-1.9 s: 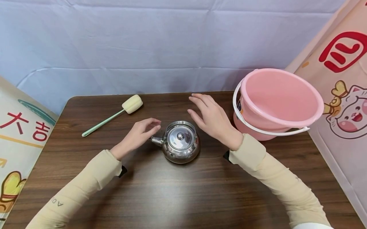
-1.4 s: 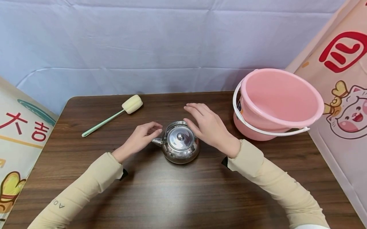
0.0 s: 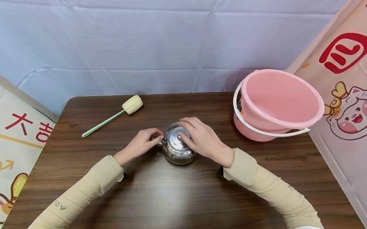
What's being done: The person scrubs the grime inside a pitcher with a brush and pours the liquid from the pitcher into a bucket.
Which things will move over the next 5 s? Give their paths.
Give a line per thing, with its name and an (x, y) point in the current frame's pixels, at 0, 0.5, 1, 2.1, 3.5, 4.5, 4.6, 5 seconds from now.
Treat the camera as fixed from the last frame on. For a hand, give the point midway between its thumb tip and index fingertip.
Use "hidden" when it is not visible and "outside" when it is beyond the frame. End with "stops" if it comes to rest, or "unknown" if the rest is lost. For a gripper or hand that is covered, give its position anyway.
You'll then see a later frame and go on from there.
round steel teapot lid: (179, 138) (179, 138) (179, 138) (180, 138) (182, 129) (193, 113) stops
right hand: (183, 128) (182, 131) (182, 135) (181, 138) (184, 127) (195, 110) stops

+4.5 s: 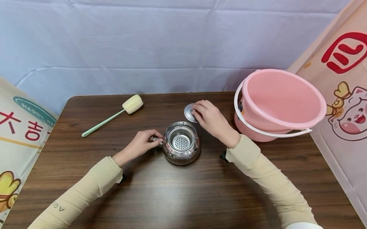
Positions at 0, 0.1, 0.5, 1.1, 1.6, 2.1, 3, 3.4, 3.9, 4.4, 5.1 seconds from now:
round steel teapot lid: (193, 113) (194, 112) (196, 112) (198, 114) (199, 117) (200, 119) stops
right hand: (196, 110) (196, 110) (198, 109) (201, 111) (203, 115) (203, 116) (204, 114) (202, 116) (198, 118) (194, 124) (186, 137)

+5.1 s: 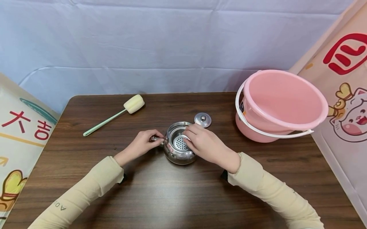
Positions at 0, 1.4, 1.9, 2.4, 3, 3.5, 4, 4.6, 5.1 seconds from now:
right hand: (188, 137) (183, 151) (182, 151) (182, 152) (182, 151) (183, 149) (184, 149) (183, 147) (184, 146)

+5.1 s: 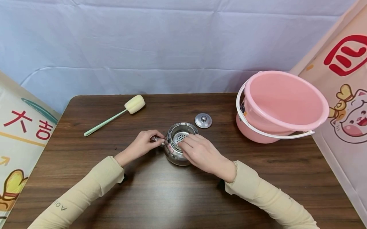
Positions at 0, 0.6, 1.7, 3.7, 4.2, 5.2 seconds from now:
perforated steel strainer basket: (183, 137) (184, 134) (201, 116) (219, 112) (221, 114) (222, 115)
right hand: (185, 146) (186, 143) (201, 125) (219, 117) (221, 118) (222, 119)

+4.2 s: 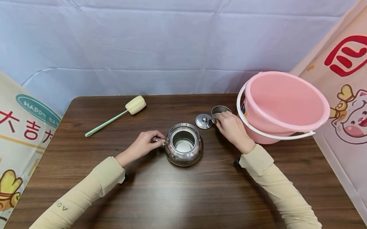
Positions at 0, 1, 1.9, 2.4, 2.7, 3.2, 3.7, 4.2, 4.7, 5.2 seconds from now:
right hand: (221, 119) (222, 120) (220, 120) (217, 120) (214, 122) (208, 124) (204, 128) (201, 130) stops

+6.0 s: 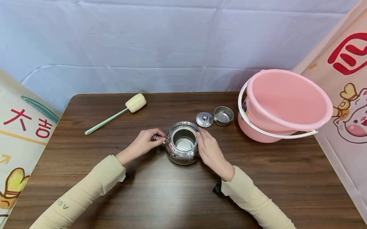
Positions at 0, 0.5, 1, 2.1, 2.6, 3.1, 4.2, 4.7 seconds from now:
left hand: (169, 138) (169, 139) (169, 137) (143, 118) (133, 116) (126, 116) (119, 118) (119, 117)

